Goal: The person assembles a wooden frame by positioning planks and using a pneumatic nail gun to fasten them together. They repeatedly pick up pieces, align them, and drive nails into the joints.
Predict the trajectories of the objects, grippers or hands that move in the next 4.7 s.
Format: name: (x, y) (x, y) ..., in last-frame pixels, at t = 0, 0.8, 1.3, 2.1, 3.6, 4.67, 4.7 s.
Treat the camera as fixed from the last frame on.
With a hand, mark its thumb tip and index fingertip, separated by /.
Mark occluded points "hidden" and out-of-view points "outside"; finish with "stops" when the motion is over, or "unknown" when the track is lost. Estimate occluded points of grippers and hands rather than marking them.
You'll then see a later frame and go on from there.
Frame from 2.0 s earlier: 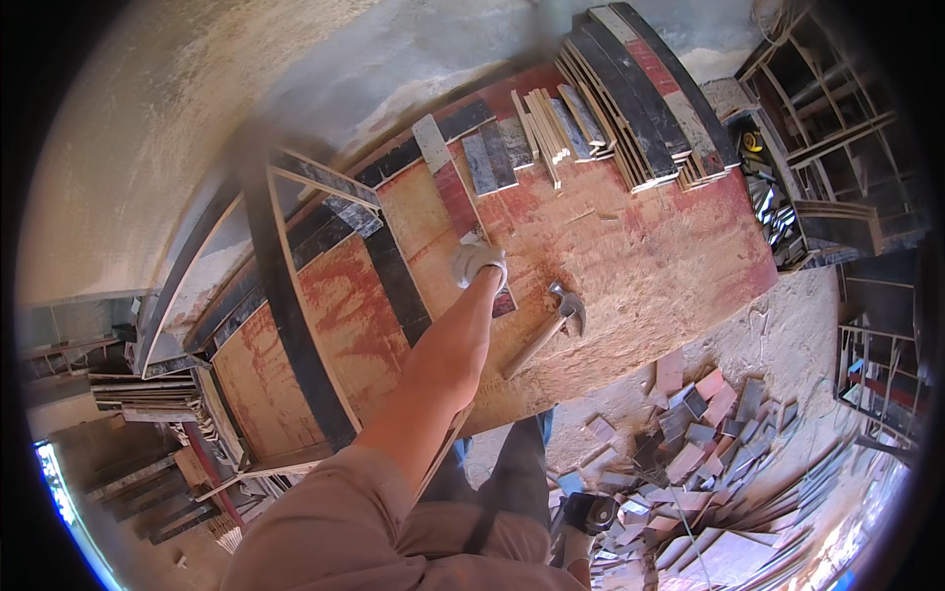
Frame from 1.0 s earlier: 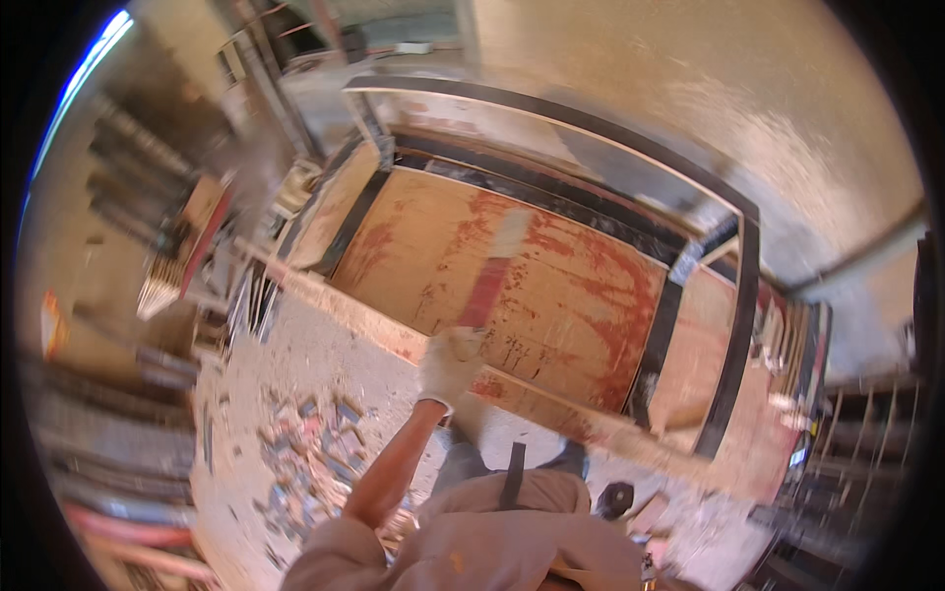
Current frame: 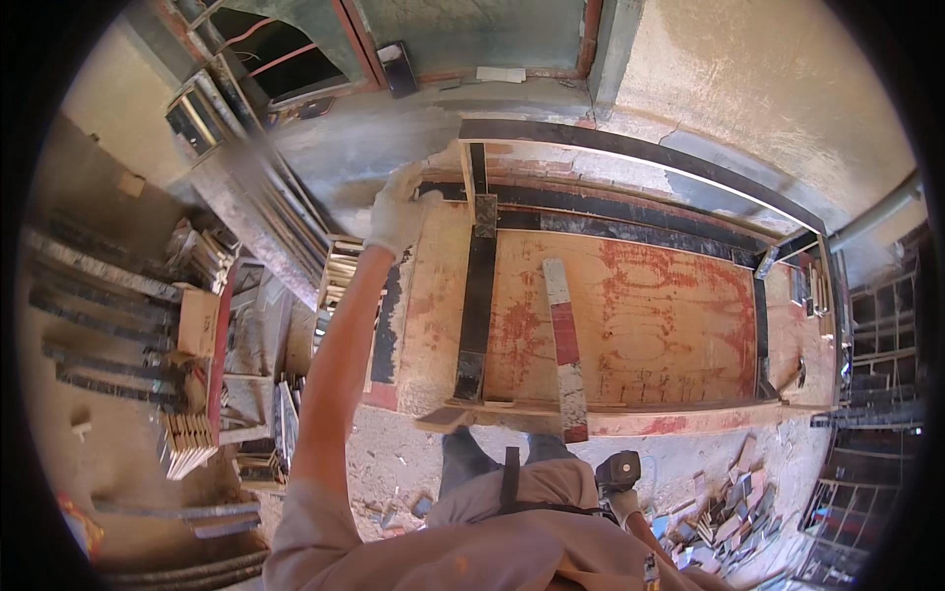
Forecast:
black pneumatic nail gun: (617, 476) (625, 346) (534, 107) (516, 94) (527, 99) (542, 110) (541, 109)
left hand: (443, 194)/(424, 163) (499, 161)/(496, 132) (497, 164)/(492, 132) (498, 165)/(493, 133) (500, 170)/(506, 140) (374, 325)/(372, 337) (375, 324)/(374, 337)
right hand: (606, 494)/(608, 496) (603, 367)/(598, 371) (529, 128)/(528, 135) (513, 112)/(518, 121) (523, 121)/(528, 124) (543, 121)/(548, 126) (542, 121)/(548, 124)

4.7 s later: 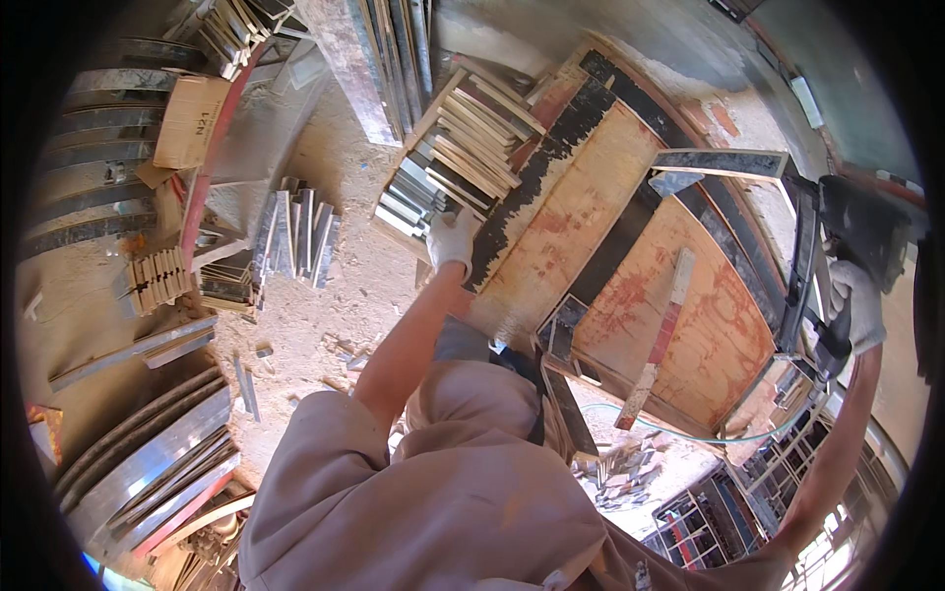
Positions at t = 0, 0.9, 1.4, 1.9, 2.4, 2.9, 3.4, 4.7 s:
black pneumatic nail gun: (842, 256) (789, 309) (731, 274) (748, 251) (737, 234) (732, 222) (741, 245) (844, 259)
short black wooden block: (446, 208) (744, 270) (788, 255) (807, 271) (815, 269) (812, 260) (810, 245) (781, 234)
left hand: (470, 210)/(456, 217) (691, 228)/(686, 220) (727, 191)/(719, 183) (758, 200)/(739, 159) (766, 204)/(759, 166) (764, 202)/(756, 161) (764, 184)/(736, 138) (760, 146)/(728, 146)
right hand: (834, 265)/(833, 269) (774, 310)/(769, 317) (725, 278)/(721, 283) (739, 259)/(737, 255) (732, 238)/(730, 233) (726, 229)/(728, 219) (736, 255)/(735, 247) (824, 269)/(821, 273)

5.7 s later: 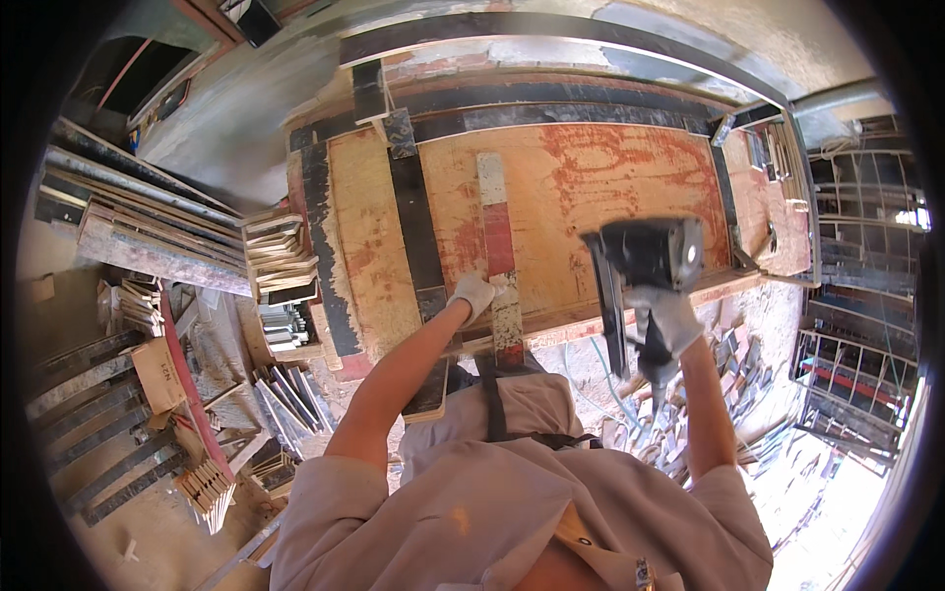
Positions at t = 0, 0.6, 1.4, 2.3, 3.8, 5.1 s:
red and white painted plank: (499, 254) (450, 256) (387, 229) (384, 222) (386, 218) (377, 308)
black pneumatic nail gun: (644, 273) (619, 354) (599, 351) (590, 320) (415, 14) (514, 454)
left hand: (501, 283)/(482, 276) (438, 312)/(451, 275) (392, 280)/(370, 248) (396, 289)/(376, 261) (398, 278)/(375, 249) (417, 338)/(444, 347)
right hand: (628, 294)/(625, 292) (609, 372)/(613, 368) (587, 370)/(591, 366) (580, 343)/(585, 344) (418, 44)/(433, 43) (481, 456)/(476, 450)

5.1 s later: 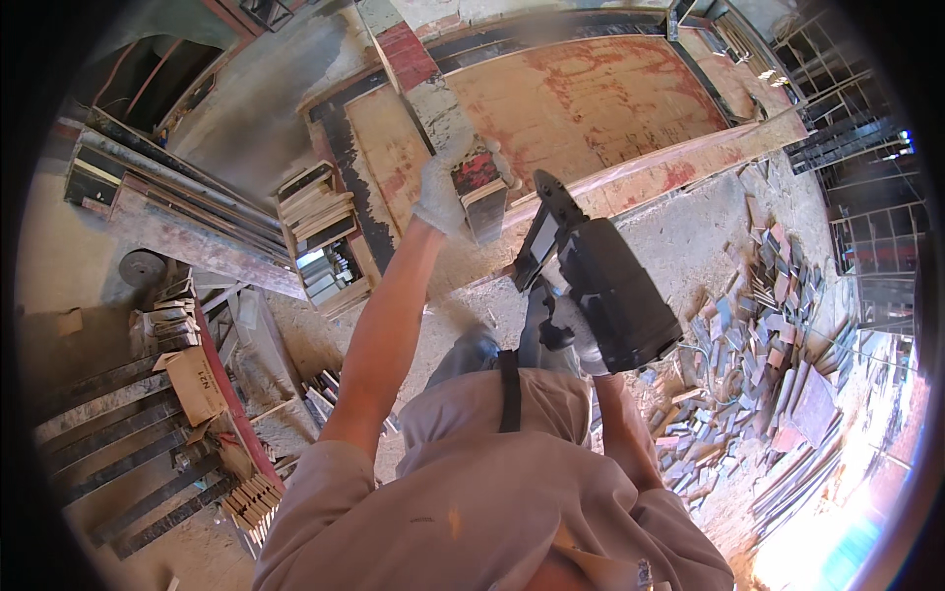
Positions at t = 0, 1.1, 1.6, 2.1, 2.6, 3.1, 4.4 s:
red and white painted plank: (421, 81) (422, 72) (423, 73) (419, 73) (409, 59) stops
black pneumatic nail gun: (602, 288) (541, 290) (532, 292) (519, 298) (633, 204) (542, 23) outside
left hand: (462, 134)/(490, 145) (454, 123)/(487, 138) (412, 96)/(476, 102) (432, 93)/(469, 106) (416, 76)/(424, 79) (390, 27)/(405, 30) (409, 26)/(414, 29)
right hand: (566, 305)/(559, 300) (518, 305)/(514, 297) (514, 303)/(510, 292) (515, 304)/(511, 292) (599, 232)/(590, 219) (544, 55)/(524, 58) outside

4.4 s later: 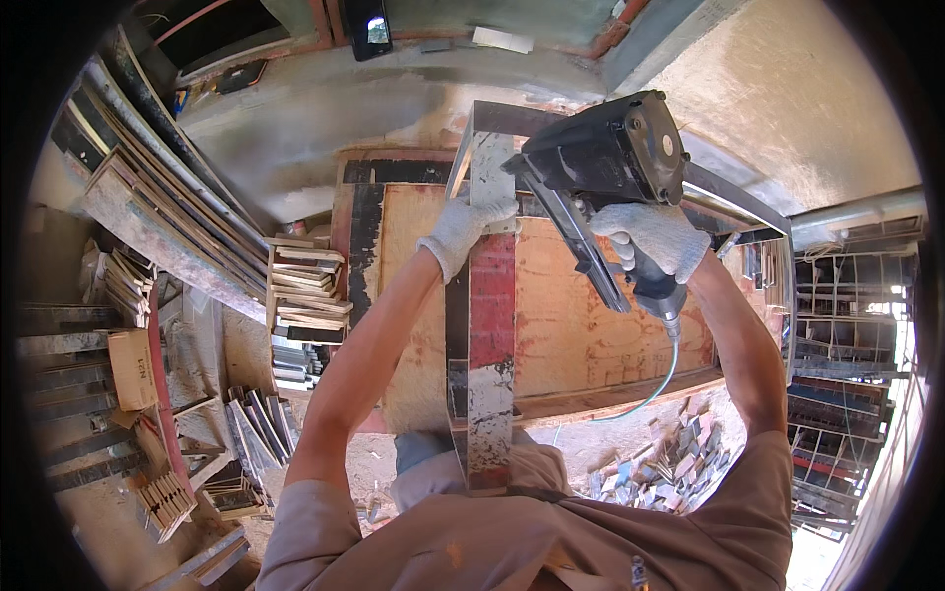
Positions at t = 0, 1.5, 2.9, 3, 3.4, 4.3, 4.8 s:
black pneumatic nail gun: (605, 177) (643, 498) (722, 458) (742, 430) (766, 341) (761, 339) (758, 338)
left hand: (515, 204)/(516, 200) (490, 180)/(476, 177) (809, 445)/(811, 437) (806, 448)/(808, 436) (798, 452)/(794, 434) (771, 470)/(762, 450) (613, 487)/(581, 487)
right hand: (594, 218)/(592, 224) (597, 484)/(598, 481) (688, 474)/(684, 475) (709, 443)/(709, 446) (738, 341)/(739, 339) (730, 368)/(733, 361) (711, 407)/(712, 397)

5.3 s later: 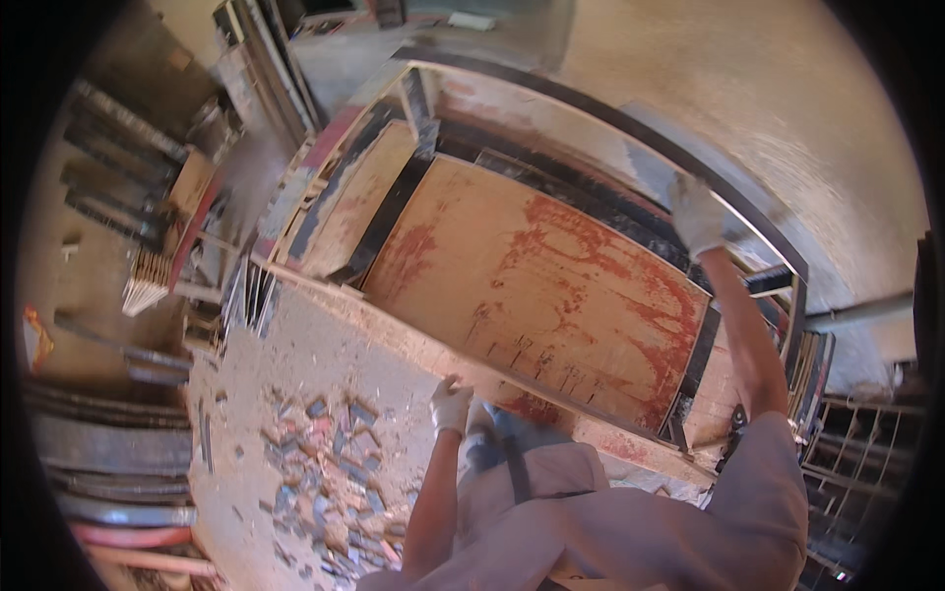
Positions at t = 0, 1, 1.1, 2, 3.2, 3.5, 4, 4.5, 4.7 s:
dark narrow wooden slat: hidden hidden hidden (577, 382) (415, 263) (415, 263) (415, 263) hidden hidden
dark narrow wooden slat: hidden hidden hidden hidden (570, 298) (505, 241) hidden hidden hidden
left hand: (468, 389)/(457, 378) (483, 515)/(485, 516) (483, 516)/(484, 517) (490, 521)/(489, 520) (373, 506)/(367, 517) (391, 517)/(392, 531) (288, 431)/(296, 443) (240, 409)/(248, 420) (220, 387)/(227, 401)
right hand: (673, 186)/(680, 179) (572, 443)/(579, 444) (575, 433)/(583, 433) (573, 389)/(580, 388) (565, 323)/(564, 328) (653, 365)/(673, 356) (350, 309)/(365, 316) (224, 160)/(230, 155) (223, 161)/(229, 140)

